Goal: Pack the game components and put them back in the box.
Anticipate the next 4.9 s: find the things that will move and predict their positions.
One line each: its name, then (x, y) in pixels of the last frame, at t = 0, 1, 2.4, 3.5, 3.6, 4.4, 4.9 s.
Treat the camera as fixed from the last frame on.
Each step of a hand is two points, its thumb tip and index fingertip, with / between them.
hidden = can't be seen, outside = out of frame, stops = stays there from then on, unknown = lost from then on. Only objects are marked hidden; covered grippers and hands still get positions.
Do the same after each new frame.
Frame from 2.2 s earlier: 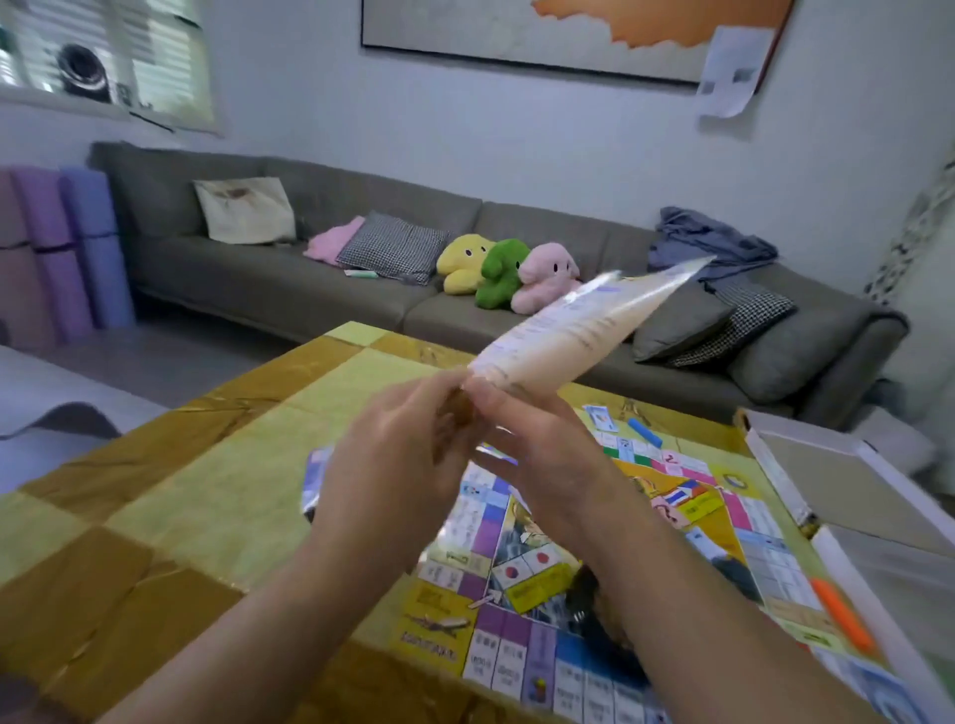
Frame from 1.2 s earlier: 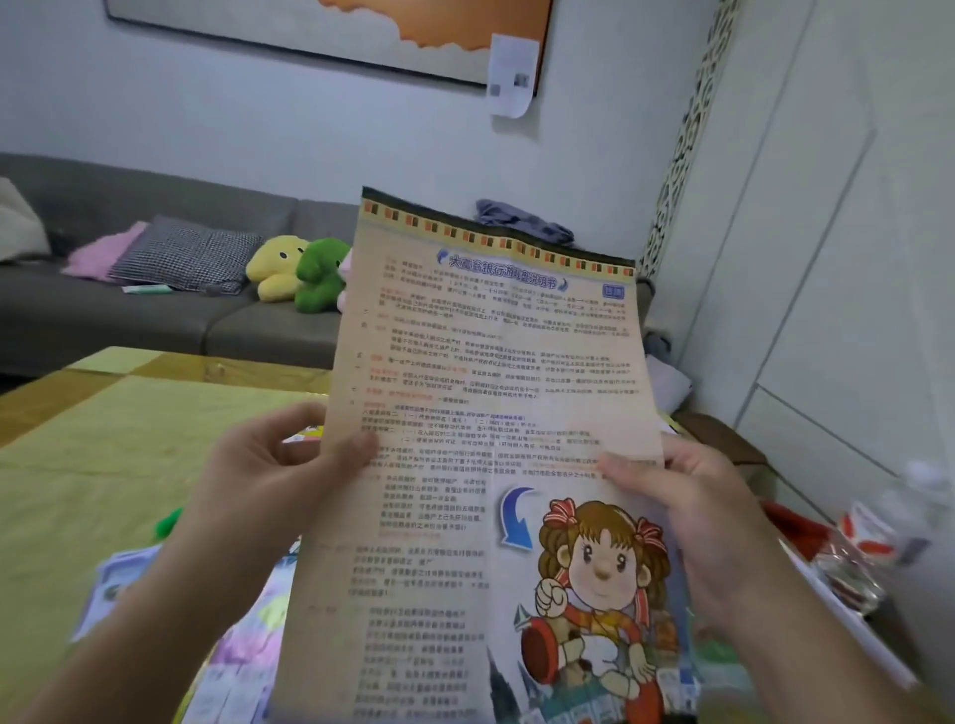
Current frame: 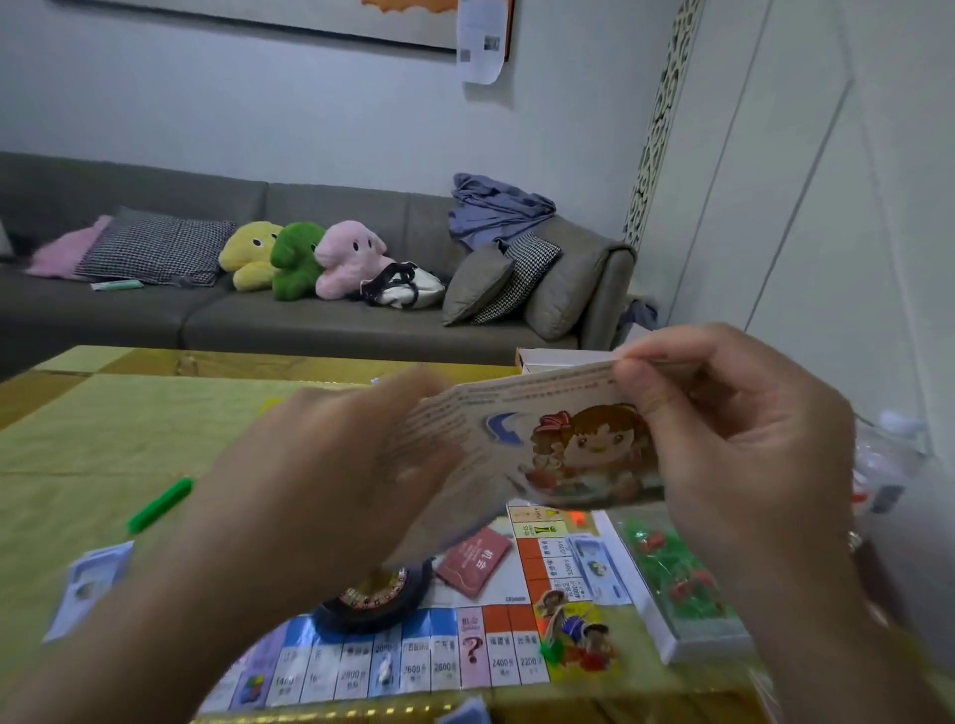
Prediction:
printed instruction sheet: (515, 448) (507, 495) (647, 540) (648, 554) (658, 560) stops
illustrated orange game box lid: (564, 360) (564, 360) (564, 360) (592, 395) (591, 393) (749, 381) (683, 399)
left hand: (452, 451)/(450, 423) (514, 527)/(519, 508) (726, 577)/(715, 533) (554, 434)/(554, 430) (548, 420)/(553, 421) (762, 543)/(803, 531) (694, 433)/(680, 464)
right hand: (629, 365)/(623, 360) (615, 504)/(634, 457) (757, 557)/(746, 503) (700, 499)/(701, 498) (690, 509)/(686, 508) (829, 455)/(743, 476) (863, 524)/(852, 498)

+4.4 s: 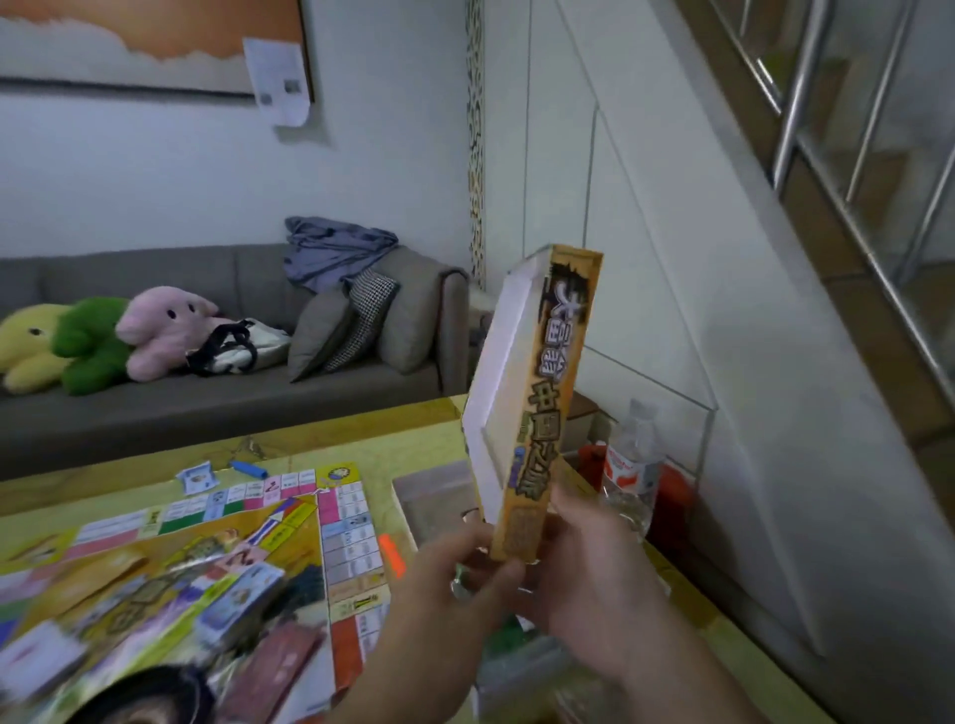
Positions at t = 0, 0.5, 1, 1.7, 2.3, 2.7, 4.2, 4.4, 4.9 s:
illustrated orange game box lid: (525, 396) (472, 438) (522, 533) (526, 550) (525, 555) (527, 556) outside outside outside
left hand: (511, 576)/(535, 557) (375, 505)/(399, 528) (492, 614)/(478, 651) (492, 612)/(473, 638) (487, 617)/(443, 579) (496, 615)/(487, 630) outside unknown
right hand: (555, 469)/(491, 510) (587, 531)/(577, 506) (645, 567)/(626, 551) (628, 561)/(620, 555) (623, 564)/(619, 568) (625, 574)/(623, 583) (155, 606)/(156, 612) outside outside

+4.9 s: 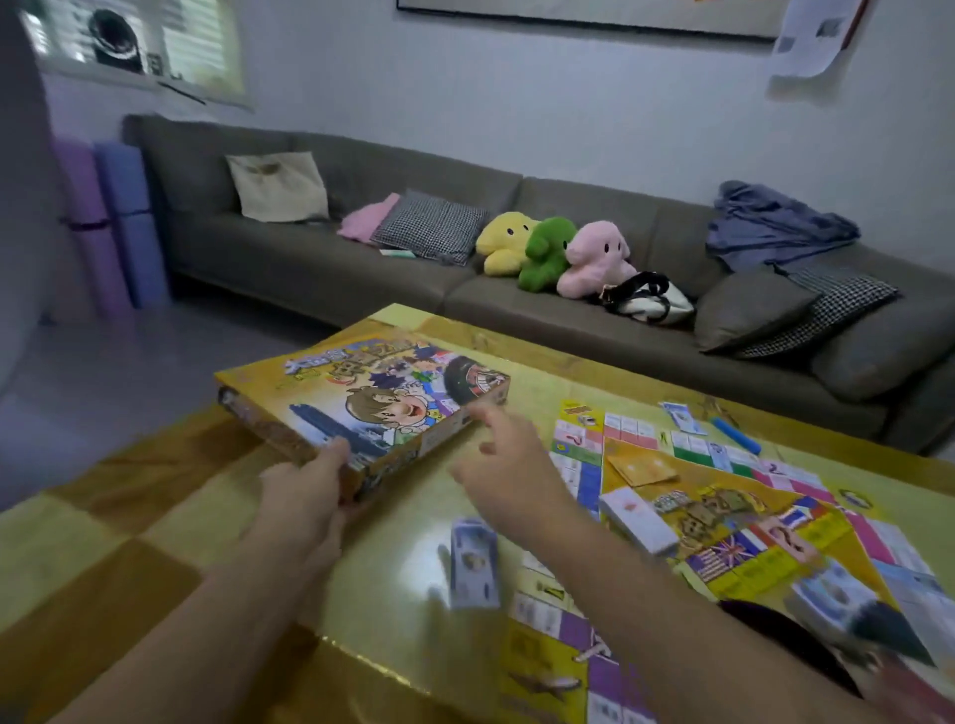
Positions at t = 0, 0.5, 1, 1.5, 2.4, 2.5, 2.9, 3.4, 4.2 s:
illustrated orange game box lid: (370, 396) (384, 349) (385, 333) (491, 336) hidden hidden hidden hidden hidden
left hand: (345, 441)/(335, 466) (365, 389)/(363, 381) (388, 376)/(384, 345) (620, 440)/(644, 456) unknown
right hand: (456, 458)/(455, 406) (378, 417)/(410, 380) (415, 383)/(432, 344) (656, 459)/(640, 462) unknown

